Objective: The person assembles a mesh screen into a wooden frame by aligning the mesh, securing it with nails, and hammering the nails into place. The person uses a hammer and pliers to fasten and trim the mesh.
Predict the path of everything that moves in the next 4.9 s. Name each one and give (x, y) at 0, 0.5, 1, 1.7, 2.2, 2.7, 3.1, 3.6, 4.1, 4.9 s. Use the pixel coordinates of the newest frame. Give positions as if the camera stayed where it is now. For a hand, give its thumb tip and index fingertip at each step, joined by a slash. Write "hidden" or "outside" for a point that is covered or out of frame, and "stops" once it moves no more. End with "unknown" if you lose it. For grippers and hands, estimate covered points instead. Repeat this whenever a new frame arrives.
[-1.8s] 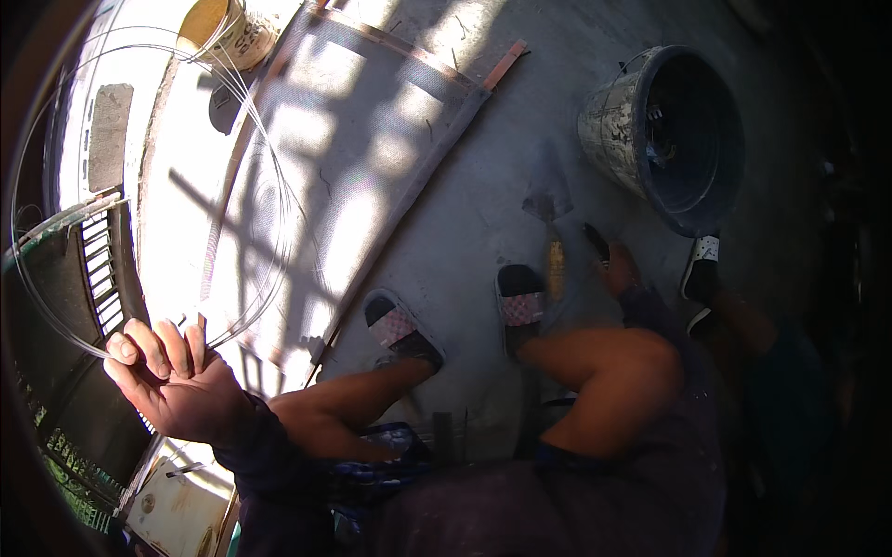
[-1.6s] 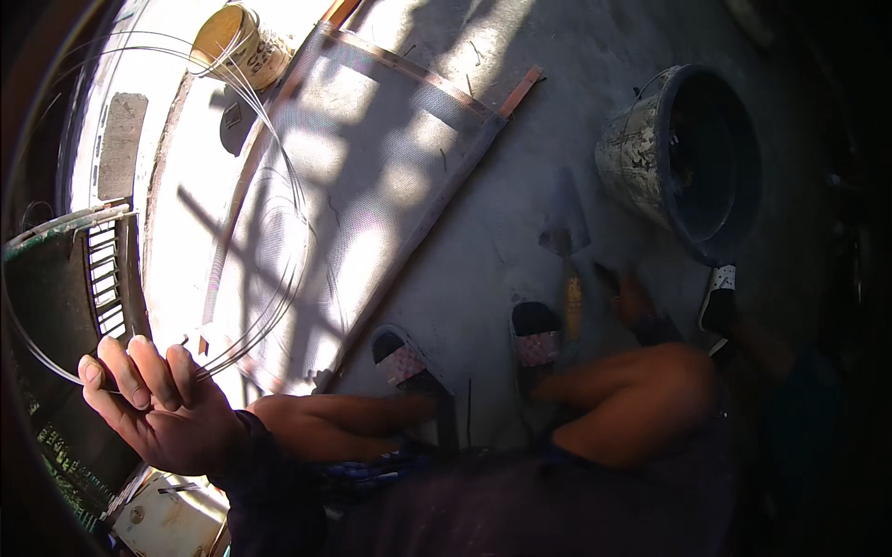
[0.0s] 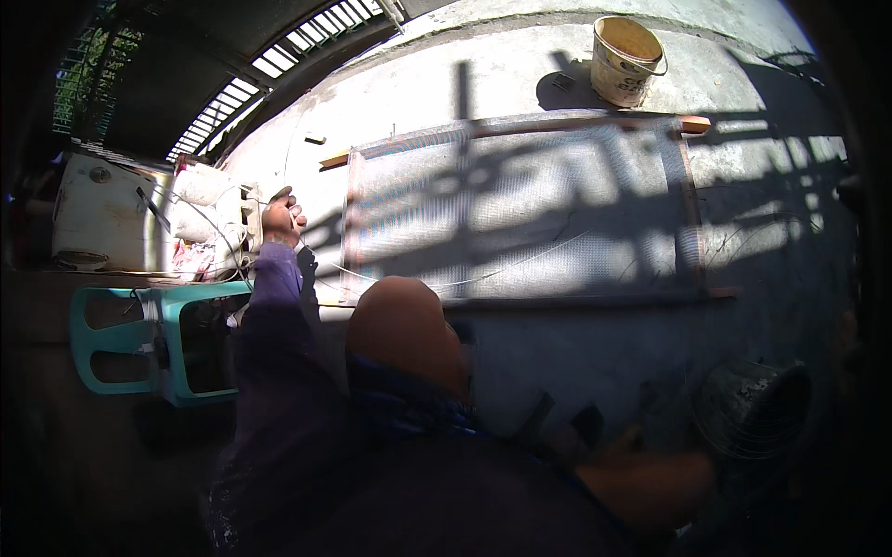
thin metal wire: (418, 284) (370, 284) (495, 326) (434, 198) (425, 218) (458, 234) (433, 228) (429, 230) (421, 234) (416, 226)
left hand: (284, 191)/(288, 184) (337, 227)/(341, 223) (328, 174)/(340, 172) (391, 248)/(402, 246) (390, 182)/(411, 181) (362, 157)/(363, 163) stops

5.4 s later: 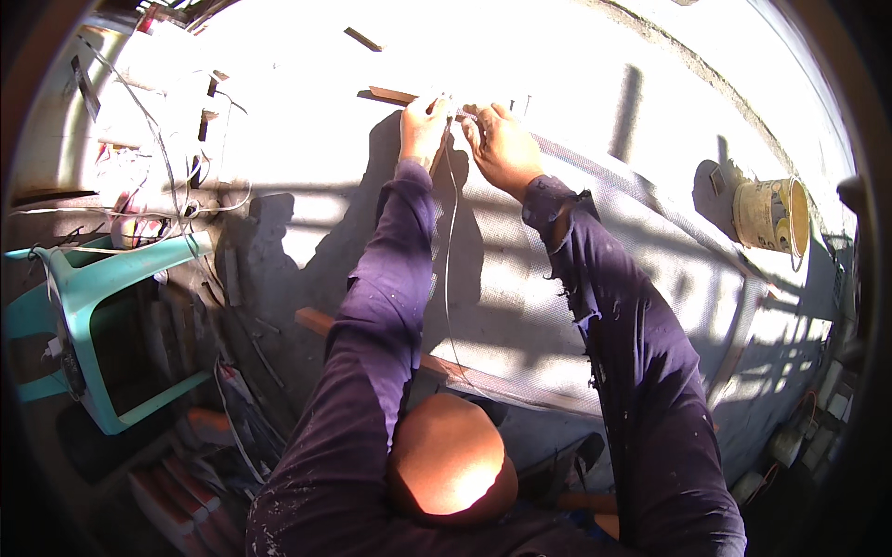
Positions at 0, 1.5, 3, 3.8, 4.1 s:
wooden frame with mesh screen: (627, 253) (547, 286) (585, 257) stops
thin metal wire: (452, 237) (459, 265) (481, 254) (475, 255) (476, 246)
left hand: (444, 100)/(446, 103) (450, 135)/(446, 132) (455, 137)/(449, 143) stops
right hand: (465, 125)/(467, 109) (468, 117)/(468, 107) (453, 91)/(455, 88) (461, 104)/(458, 85) (463, 106)/(466, 99)

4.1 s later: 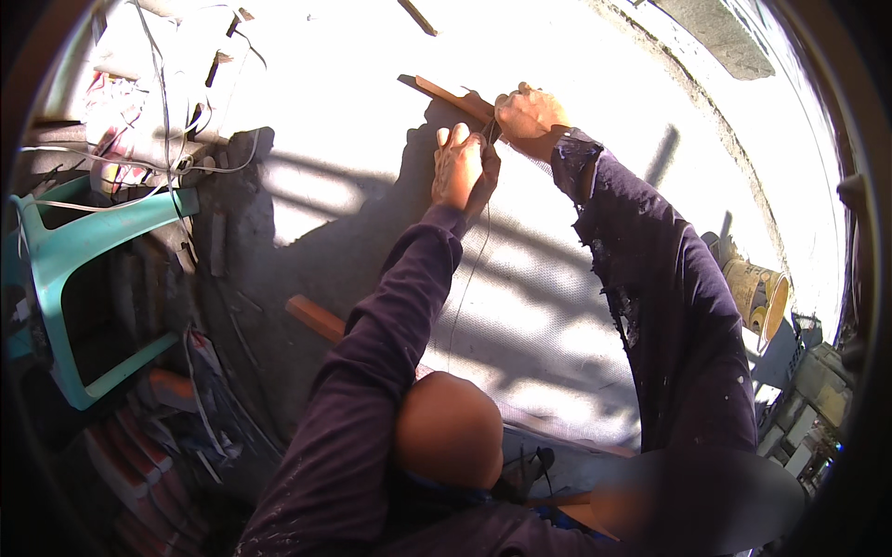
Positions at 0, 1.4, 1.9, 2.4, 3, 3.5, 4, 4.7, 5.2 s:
wooden frame with mesh screen: (574, 295) (568, 289) (557, 298) (598, 350) (603, 343) (592, 336) (608, 389) (578, 390) (578, 390)
thin metal wire: (477, 258) (472, 268) (471, 275) (634, 543) stops
claw hammer with wooden handle: hidden hidden hidden hidden hidden hidden hidden (358, 397) (297, 393)
left hand: (486, 154)/(480, 156) (490, 156)/(482, 156) (488, 157)/(479, 161) (466, 138)/(453, 140) (433, 113)/(420, 103) (418, 106)/(407, 100) (441, 186)/(412, 172) (356, 415)/(350, 398) (320, 392)/(305, 380)
right hand: (506, 121)/(510, 113) (493, 128)/(507, 117) (490, 112)/(507, 116) (682, 366)/(697, 348) (525, 509)/(536, 509) (513, 503)/(506, 503) outside/(623, 556) (610, 479)/(614, 464) (446, 429)/(450, 381)

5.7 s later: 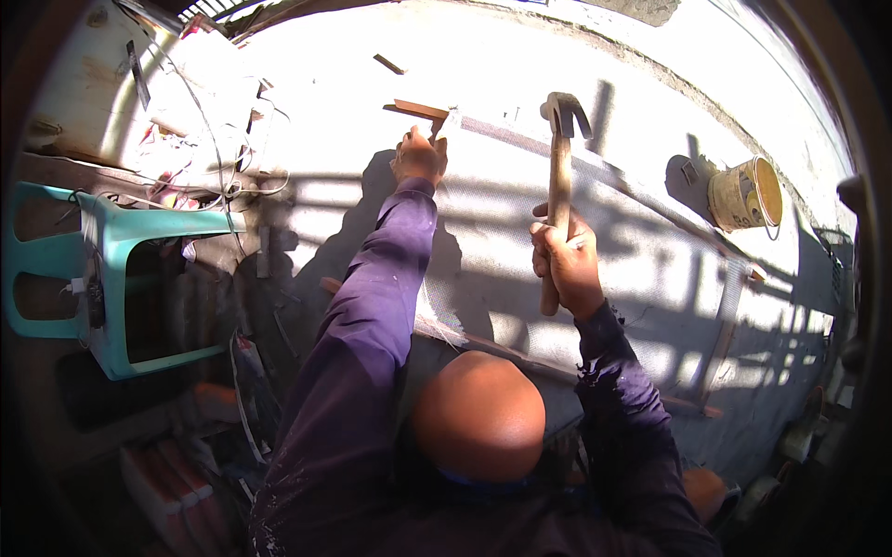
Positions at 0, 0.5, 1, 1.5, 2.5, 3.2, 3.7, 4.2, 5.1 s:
wooden frame with mesh screen: (602, 258) (585, 243) (568, 241) (559, 238) (572, 231) (556, 235) (554, 223) (547, 233) (565, 276)
claw hammer with wooden handle: (560, 188) (504, 113) (500, 146) (467, 140) (491, 129) (477, 109) (469, 79) (473, 74) (777, 357)
left hand: (444, 136)/(426, 137) (440, 161)/(436, 159) (442, 163)/(437, 162) (444, 183)/(434, 179) (443, 166)/(438, 169) (444, 168)/(438, 166) (444, 164)/(440, 164) (443, 163)/(439, 162) (415, 151)/(406, 152)
right hand: (537, 225)/(535, 216) (490, 152)/(502, 155) (494, 157)/(482, 173) (454, 150)/(439, 165) (482, 158)/(483, 167) (496, 140)/(511, 135) (490, 113)/(508, 113) (480, 114)/(502, 116) (770, 385)/(764, 401)

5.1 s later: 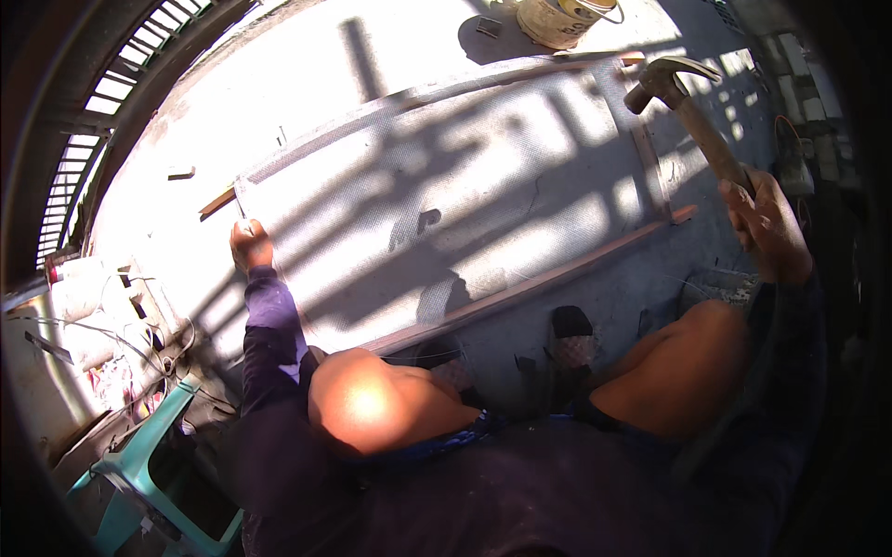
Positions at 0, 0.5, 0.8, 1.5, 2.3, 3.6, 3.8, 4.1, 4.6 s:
wooden frame with mesh screen: (446, 209) (463, 180) (462, 188) (433, 174) (444, 168) (419, 201) (418, 223) (452, 216) (452, 216)
thin metal wire: hidden (703, 300) hidden hidden (406, 196) (498, 259) (555, 255) (564, 287) (541, 333)
claw hammer with wooden handle: (708, 139) (775, 343) (736, 211) hidden hidden (694, 240) stops
left hand: (250, 221)/(247, 226) (259, 264)/(266, 269) (274, 315)/(283, 319) (280, 341)/(302, 338) (287, 309)/(297, 321) (194, 259)/(190, 275) (186, 255)/(178, 269) (270, 237)/(250, 226) (481, 387)/(500, 370)
right hand: (717, 181)/(724, 199) (766, 357)/(761, 364) (736, 206)/(729, 218) (468, 311)/(458, 282) (449, 231)/(447, 246) (621, 299)/(625, 333) (647, 302)/(647, 333) (647, 339)/(636, 365) (603, 382)/(591, 394)

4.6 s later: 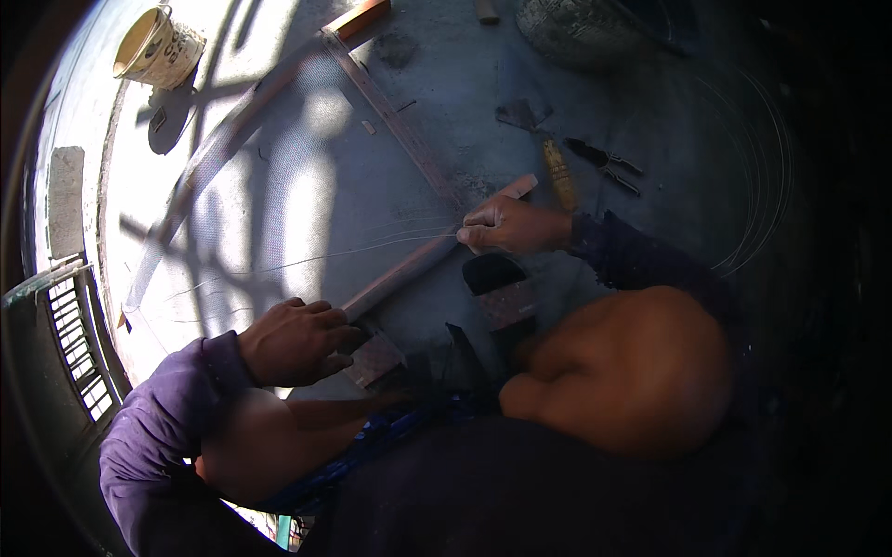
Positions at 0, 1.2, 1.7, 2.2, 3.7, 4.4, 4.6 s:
wooden frame with mesh screen: (293, 216) (277, 236) (285, 231) (287, 232) (301, 205) (294, 197) (295, 192)
thin metal wire: (383, 245) (375, 245) (396, 238) (411, 231) (480, 225) stops
black and grey pliers: (604, 163) (604, 163) (604, 163) (604, 163) (604, 163) (645, 193) (677, 207)
left hand: (342, 354)/(354, 323) (490, 216)/(486, 205) (459, 257)/(453, 222) (438, 257)/(448, 244) (443, 252)/(465, 226) stops
right hand: (448, 239)/(470, 255) (476, 223)/(498, 229) (482, 228)/(488, 238) (492, 223)/(498, 222) (510, 219)/(513, 208) (641, 204)/(650, 205) (656, 230)/(651, 236)

